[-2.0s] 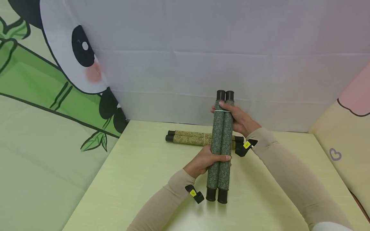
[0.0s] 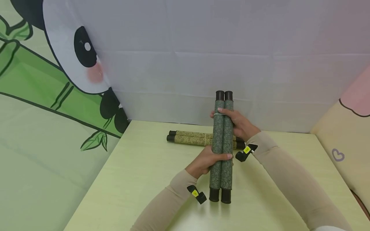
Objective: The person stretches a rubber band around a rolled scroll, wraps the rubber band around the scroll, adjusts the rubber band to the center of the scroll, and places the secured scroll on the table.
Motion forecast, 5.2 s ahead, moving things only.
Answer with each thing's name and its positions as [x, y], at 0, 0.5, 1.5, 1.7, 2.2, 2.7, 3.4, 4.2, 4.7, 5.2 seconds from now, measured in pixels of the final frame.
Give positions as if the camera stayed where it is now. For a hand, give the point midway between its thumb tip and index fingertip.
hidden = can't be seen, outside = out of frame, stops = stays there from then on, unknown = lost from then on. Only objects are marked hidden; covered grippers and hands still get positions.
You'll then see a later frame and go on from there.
white rubber band: [222, 114] [221, 115] [220, 119] [219, 120] [222, 122] [217, 121] [217, 121] [218, 123] [220, 126] [219, 127]
right hand: [210, 110] [208, 118] [209, 117] [208, 120] [211, 109] [205, 120] [205, 116] [206, 125] [209, 112] [209, 121]

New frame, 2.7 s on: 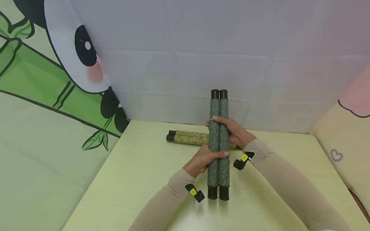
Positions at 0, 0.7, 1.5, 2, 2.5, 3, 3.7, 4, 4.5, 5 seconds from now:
white rubber band: [218, 119] [218, 119] [219, 121] [221, 124] [220, 125] [219, 126] [225, 127] [223, 126] stops
left hand: [221, 149] [222, 150] [221, 148] [221, 152] [222, 152] [222, 152] [226, 151] [226, 150] [224, 151] [225, 164]
right hand: [206, 118] [206, 114] [207, 123] [210, 111] [210, 119] [208, 124] [215, 112] [212, 119] [209, 128] [212, 125]

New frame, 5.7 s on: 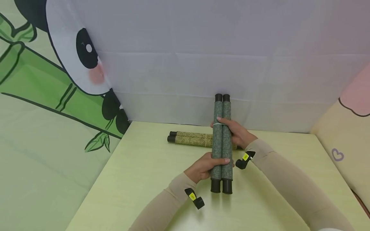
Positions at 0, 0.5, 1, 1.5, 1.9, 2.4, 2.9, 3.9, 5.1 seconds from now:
white rubber band: [221, 124] [220, 127] [223, 127] [221, 126] [222, 126] [225, 128] [223, 127] [223, 132] [222, 133]
right hand: [210, 119] [209, 125] [212, 120] [211, 124] [211, 128] [216, 114] [213, 121] [213, 129] [212, 127]

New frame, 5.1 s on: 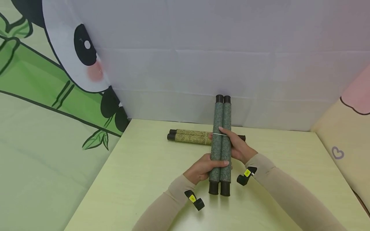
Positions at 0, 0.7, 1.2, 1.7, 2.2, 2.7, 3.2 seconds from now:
green patterned rolled scroll: [221, 141] [226, 143] [225, 142] [220, 141] [216, 147] [210, 154] [205, 159]
white rubber band: [221, 134] [227, 138] [226, 140] [219, 144] [214, 149] [209, 155] [206, 161]
left hand: [224, 160] [220, 164] [214, 147] [216, 145] [212, 148] [207, 155] [204, 158]
right hand: [211, 128] [229, 126] [233, 130] [231, 137] [227, 155] [232, 167] [240, 162]

